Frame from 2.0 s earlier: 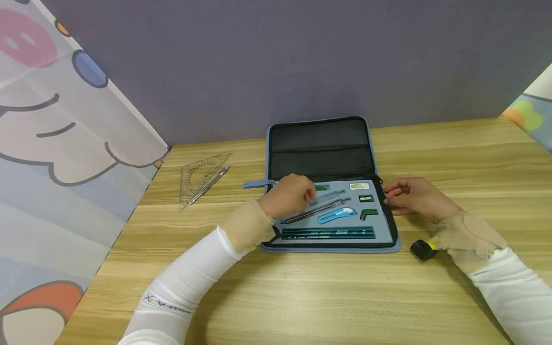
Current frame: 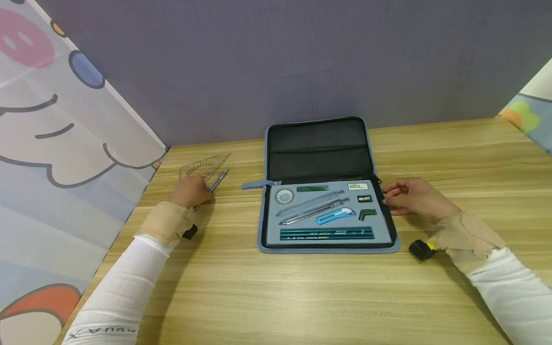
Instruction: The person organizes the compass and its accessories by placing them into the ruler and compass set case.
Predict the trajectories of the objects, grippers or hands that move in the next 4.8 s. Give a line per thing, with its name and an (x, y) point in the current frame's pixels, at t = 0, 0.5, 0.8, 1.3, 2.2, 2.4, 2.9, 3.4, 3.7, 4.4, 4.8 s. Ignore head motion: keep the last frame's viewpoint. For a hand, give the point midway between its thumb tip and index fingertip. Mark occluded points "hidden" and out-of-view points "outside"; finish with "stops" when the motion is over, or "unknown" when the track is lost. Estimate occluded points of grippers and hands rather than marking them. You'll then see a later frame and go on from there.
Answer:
silver metal drawing compass: (213, 186) (215, 191) (218, 188) (235, 189) (284, 195) (297, 198) (313, 201) stops
left hand: (201, 200) (205, 203) (208, 201) (226, 200) (270, 210) (278, 211) (296, 210) (301, 209) (302, 209) (306, 209) (307, 211)

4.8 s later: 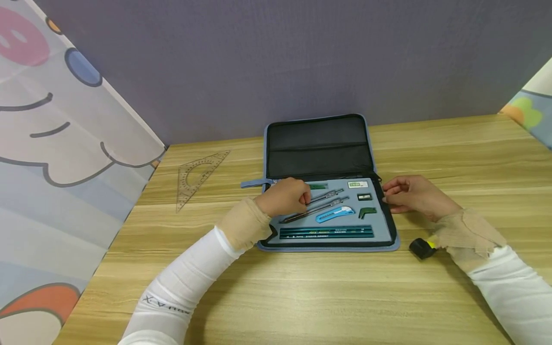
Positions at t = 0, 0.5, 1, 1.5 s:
left hand: (307, 209) (306, 205) (279, 196) (236, 182)

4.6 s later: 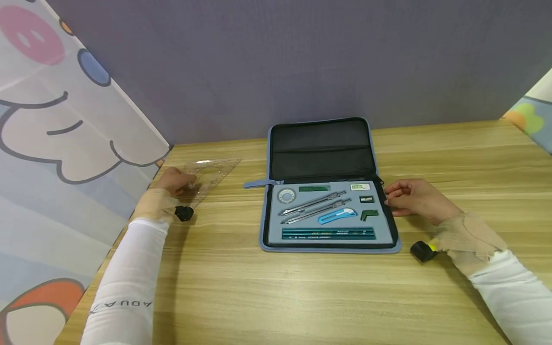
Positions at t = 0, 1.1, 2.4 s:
left hand: (186, 182) (182, 170) unknown

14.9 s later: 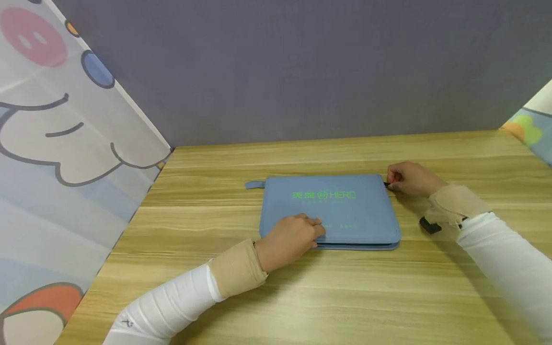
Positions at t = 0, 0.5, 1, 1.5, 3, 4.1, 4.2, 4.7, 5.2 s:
right hand: (396, 186) (395, 189) (398, 192) (400, 195) (416, 234) (397, 262) (392, 261) (374, 258) (356, 257)

